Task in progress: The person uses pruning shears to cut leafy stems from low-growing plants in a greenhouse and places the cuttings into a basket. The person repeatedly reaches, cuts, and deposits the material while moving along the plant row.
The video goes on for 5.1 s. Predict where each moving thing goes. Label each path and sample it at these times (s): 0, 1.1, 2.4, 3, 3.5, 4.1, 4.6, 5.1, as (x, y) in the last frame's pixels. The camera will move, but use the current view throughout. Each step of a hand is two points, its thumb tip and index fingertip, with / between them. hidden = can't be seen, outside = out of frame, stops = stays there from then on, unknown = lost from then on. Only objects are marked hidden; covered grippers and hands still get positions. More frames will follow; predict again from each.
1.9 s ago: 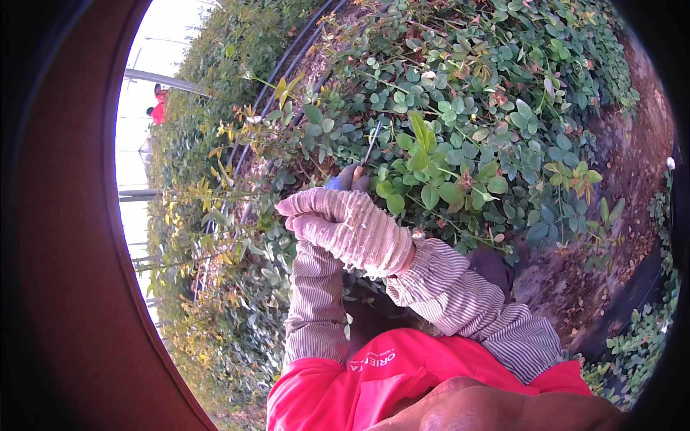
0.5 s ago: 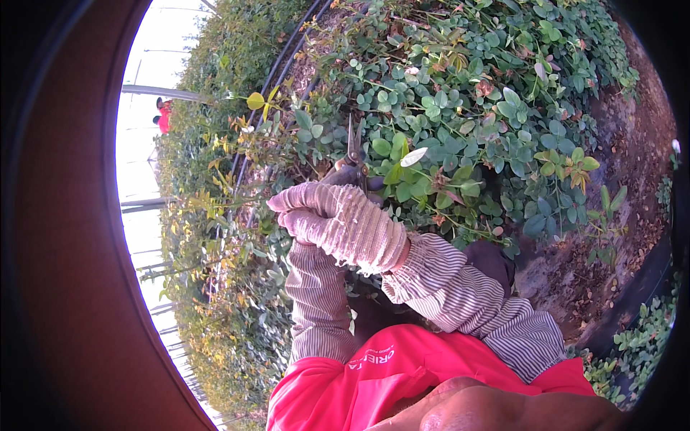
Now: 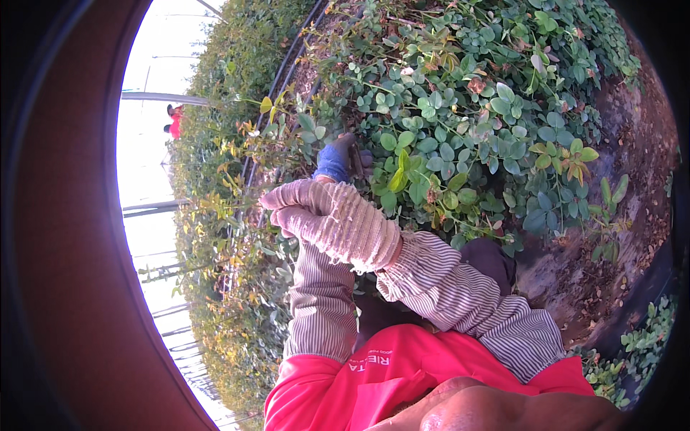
pruning shears: (354, 151) (363, 153) (350, 137) (346, 127) (347, 130) (374, 132) (351, 123) (348, 118)
bunch of leafy cuttings: hidden hidden (446, 116) (437, 120) (429, 122) (463, 105) (453, 99) (454, 99)
left hand: (350, 133)/(353, 137) (364, 160)/(378, 166) (343, 128)/(354, 133) (338, 125)/(349, 122) (339, 129)/(353, 127) (375, 155)/(382, 149) (347, 115)/(356, 118) (374, 136)/(357, 128)
right hand: (283, 217)/(268, 202) (287, 223)/(271, 208) (451, 67)/(469, 54) (445, 70)/(453, 52) (437, 73)/(443, 54) (470, 64)/(483, 52) (464, 62)/(470, 46) (465, 62)/(469, 46)

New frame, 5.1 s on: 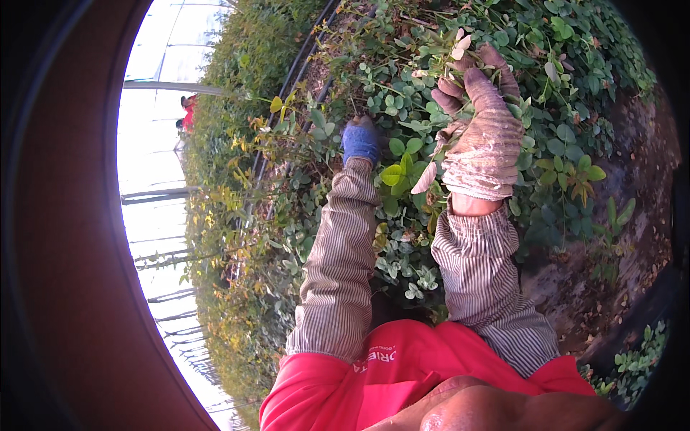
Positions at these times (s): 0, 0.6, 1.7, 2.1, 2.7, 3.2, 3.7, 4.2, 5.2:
pruning shears: (359, 116) (350, 120) hidden hidden (328, 122) (339, 125) (349, 129) (358, 132) (349, 130)
bunch of leafy cuttings: (460, 109) (452, 113) (454, 117) (452, 117) (454, 116) (449, 122) (445, 128) (444, 131) (448, 134)
left hand: (384, 135)/(368, 127) (346, 114)/(359, 116) (348, 137)/(346, 126) (340, 111)/(332, 109) (342, 128)/(342, 130) (350, 150)/(351, 147) (345, 153)/(348, 143) (363, 155)/(359, 137) (341, 122)/(354, 127)
right hand: (473, 71)/(479, 54) (464, 77)/(468, 59) (467, 70)/(470, 57) (470, 74)/(471, 57) (474, 76)/(473, 54) (473, 73)/(472, 59) stops

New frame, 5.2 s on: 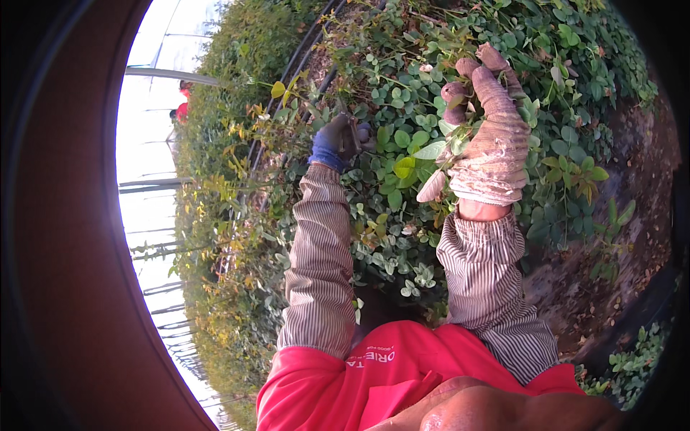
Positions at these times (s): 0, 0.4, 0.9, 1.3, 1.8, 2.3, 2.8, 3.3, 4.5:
pruning shears: (350, 122) (436, 156) (389, 98) (365, 92) (361, 98) (375, 105) (359, 97) hidden hidden
bunch of leafy cuttings: (463, 126) (466, 112) (484, 108) (475, 109) (476, 111) (472, 113) (469, 110) (478, 112) (467, 116)
left hand: (343, 113)/(356, 119) (427, 198)/(424, 145) (394, 111)/(383, 104) (375, 111)/(368, 106) (370, 108)/(367, 106) (369, 98)/(380, 100) (362, 116)/(352, 110) (345, 89)/(341, 86) (351, 97)/(347, 94)
right hand: (487, 72)/(486, 56) (473, 68)/(486, 53) (502, 63)/(510, 52) (486, 62)/(496, 51) (492, 63)/(501, 51) (484, 68)/(496, 54) (484, 63)/(493, 51) (490, 65)/(497, 52) (480, 69)/(485, 53)

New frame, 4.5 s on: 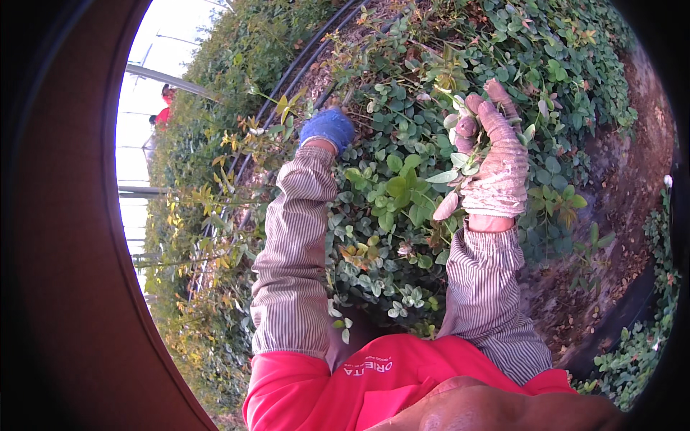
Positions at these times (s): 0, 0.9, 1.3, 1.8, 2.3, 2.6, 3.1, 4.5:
left hand: (346, 118)/(340, 116) (337, 111)/(329, 111) (339, 108)/(337, 117) (365, 129)/(357, 124) (370, 102)/(381, 116) (369, 91)/(379, 99) (357, 92)/(366, 100) (365, 102)/(371, 109)

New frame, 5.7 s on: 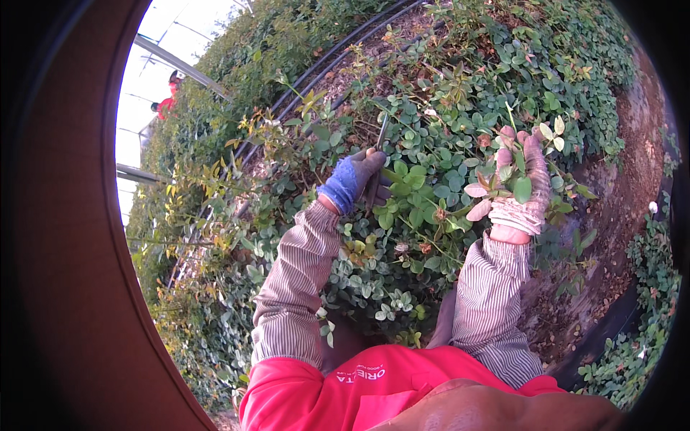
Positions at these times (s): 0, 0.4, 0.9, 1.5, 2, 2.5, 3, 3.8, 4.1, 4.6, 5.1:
pruning shears: (379, 142) hidden hidden hidden (400, 115) (393, 183) (328, 288) (341, 307) (343, 280) hidden hidden
bunch of leafy cuttings: (513, 170) (507, 161) (502, 145) (493, 144) (494, 148) (468, 176) (357, 286) (333, 297) (421, 225) (409, 238) hidden
left hand: (384, 154)/(387, 160) (393, 97)/(383, 100) (387, 88)/(379, 87) (373, 98)/(370, 96) (396, 128)/(387, 115) (391, 202)/(383, 181) (339, 312)/(308, 284) (357, 336)/(333, 290) (349, 311)/(350, 278) (376, 225)/(375, 214) (379, 254)/(377, 242)
right hand: (535, 137)/(524, 132) (523, 131)/(511, 126) (517, 119)/(505, 113) (508, 114)/(499, 108) (509, 117)/(501, 111) (463, 139)/(465, 123) (334, 271)/(340, 241) (339, 293)/(312, 273) (408, 201)/(398, 189) (398, 209)/(404, 189) (341, 151)/(342, 144)

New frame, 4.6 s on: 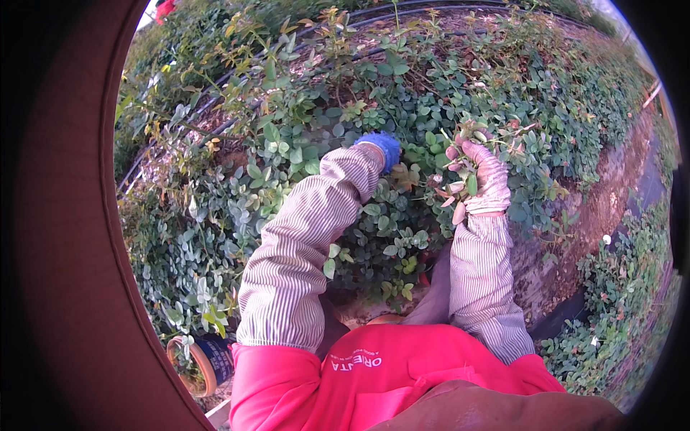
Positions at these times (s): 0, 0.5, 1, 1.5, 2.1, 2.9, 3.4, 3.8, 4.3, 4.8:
pruning shears: hidden hidden hidden hidden (389, 181) (390, 191) (390, 197) (361, 122) (360, 96) (368, 110)
bunch of leafy cuttings: (463, 168) hidden hidden hidden hidden hidden (450, 155) (475, 147) (494, 145) (496, 149)
left hand: (395, 162)/(392, 153) (387, 192)/(384, 182) (392, 184)/(385, 184) (392, 186)/(385, 184) (390, 187)/(383, 178) (396, 193)/(392, 188) (386, 212)/(376, 193) (361, 133)/(357, 139) (362, 84)/(364, 93) (372, 99)/(374, 108)
right hand: (465, 139)/(469, 127) (390, 83)/(389, 79) (395, 91)/(393, 84) (407, 116)/(412, 102) (413, 138)/(433, 125) (417, 130)/(434, 125) (475, 116)/(463, 111) (502, 118)/(487, 110) (517, 119)/(502, 108) (520, 120)/(503, 110)

